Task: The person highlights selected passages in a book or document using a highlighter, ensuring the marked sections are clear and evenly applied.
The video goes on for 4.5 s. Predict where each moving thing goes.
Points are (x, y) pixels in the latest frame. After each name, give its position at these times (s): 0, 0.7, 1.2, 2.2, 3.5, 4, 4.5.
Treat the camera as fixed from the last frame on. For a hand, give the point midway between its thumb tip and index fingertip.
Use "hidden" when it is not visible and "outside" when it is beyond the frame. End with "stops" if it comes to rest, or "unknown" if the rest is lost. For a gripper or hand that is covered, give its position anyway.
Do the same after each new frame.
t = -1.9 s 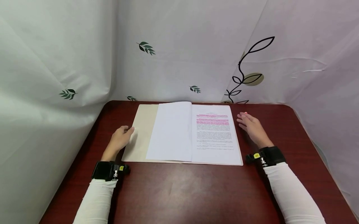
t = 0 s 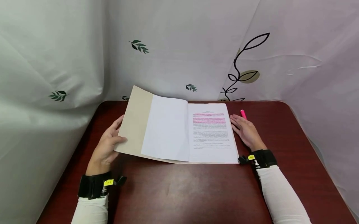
beige folder with printed pages: (179, 130) (183, 128) (187, 127) (196, 130) (202, 126) (204, 128) (205, 131)
left hand: (122, 127) (132, 125) (144, 127) (166, 132) (210, 138) (218, 144) (221, 150)

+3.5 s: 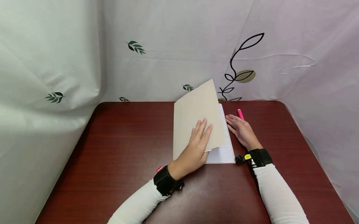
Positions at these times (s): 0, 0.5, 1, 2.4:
left hand: (207, 137) (215, 144) (218, 149) (219, 157)

